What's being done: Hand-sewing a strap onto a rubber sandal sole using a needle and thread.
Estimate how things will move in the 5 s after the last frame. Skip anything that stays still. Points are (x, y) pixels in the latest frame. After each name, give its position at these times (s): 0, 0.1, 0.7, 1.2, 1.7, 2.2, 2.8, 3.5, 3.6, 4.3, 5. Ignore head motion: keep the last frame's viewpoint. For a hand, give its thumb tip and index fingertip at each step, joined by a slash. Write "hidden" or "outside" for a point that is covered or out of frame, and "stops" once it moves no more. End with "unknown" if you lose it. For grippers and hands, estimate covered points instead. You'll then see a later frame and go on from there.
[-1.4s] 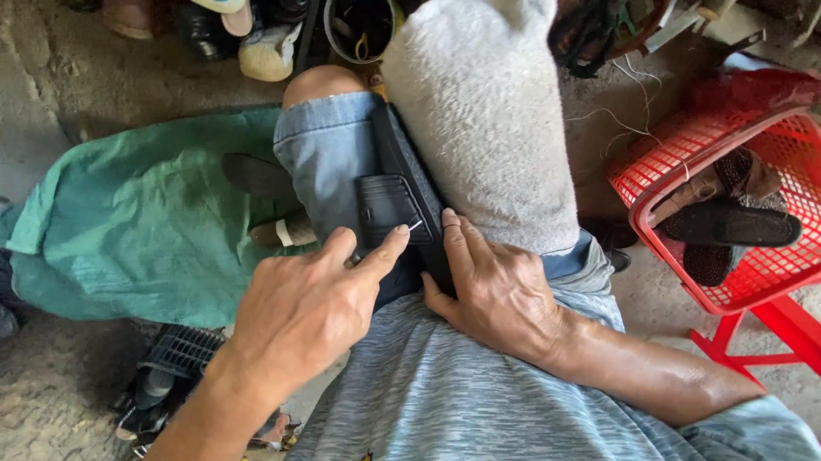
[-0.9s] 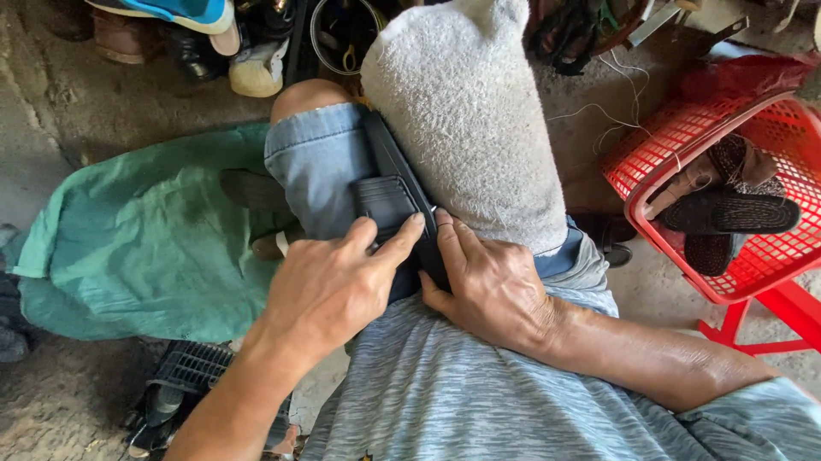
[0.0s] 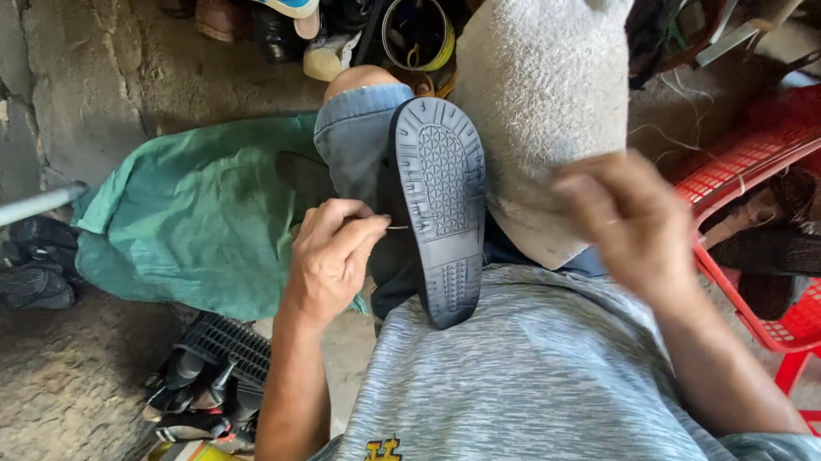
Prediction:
black rubber slide sandal: (436, 209) (440, 209) (452, 210) (467, 204) (466, 203) (466, 195) stops
sewing awl needle: (394, 228) (402, 226) (434, 218) (464, 207) (452, 207) (345, 230) (390, 229) (473, 208) (459, 215) (427, 234) (460, 247)
thin dark thread: hidden hidden (588, 182) (591, 182) (593, 181) (586, 168) (562, 186) (536, 204) (529, 205) (524, 197) (526, 190)
left hand: (380, 227)/(385, 222) (384, 225)/(390, 223) (389, 224)/(410, 227) (429, 221)/(442, 222) (448, 225)/(430, 220) (385, 249)/(322, 252) (402, 234)/(398, 241) (451, 204)/(449, 209) (447, 211)/(439, 207) (426, 239)/(433, 236) (448, 244)/(440, 258)
right hand: (573, 180)/(561, 175) (655, 143)/(643, 156) (509, 251)/(501, 234) (504, 211)/(493, 196) (525, 215)/(506, 204) (506, 203)/(492, 184) (553, 275)/(545, 269) (557, 227)/(561, 214) (567, 217)/(573, 204) (534, 222)/(531, 209) (533, 215)/(532, 204)

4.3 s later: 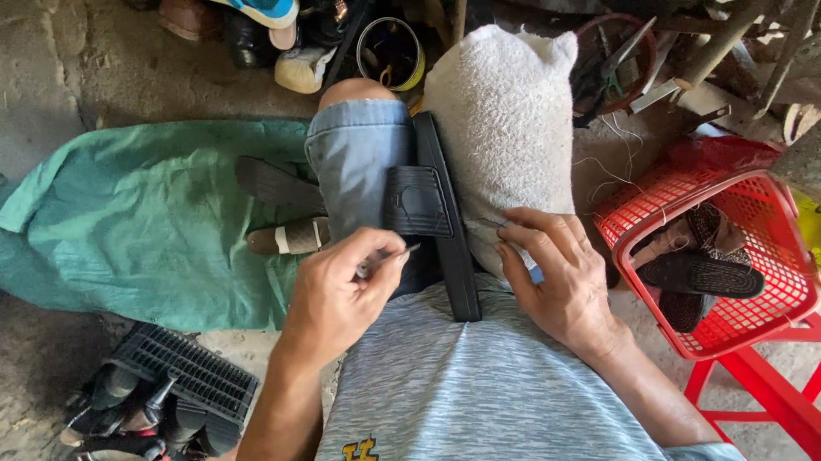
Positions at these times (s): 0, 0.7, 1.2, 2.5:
sewing awl needle: (407, 251) (435, 264) (443, 285) (327, 240)
thin dark thread: (494, 220) (496, 214) (489, 216) (385, 246)
left hand: (405, 256)/(412, 254) (424, 261)/(415, 274) (427, 269)/(425, 248) (369, 256)/(382, 265)
right hand: (502, 244)/(500, 232) (501, 238)/(500, 227) (505, 241)/(515, 247) (478, 233)/(486, 246)

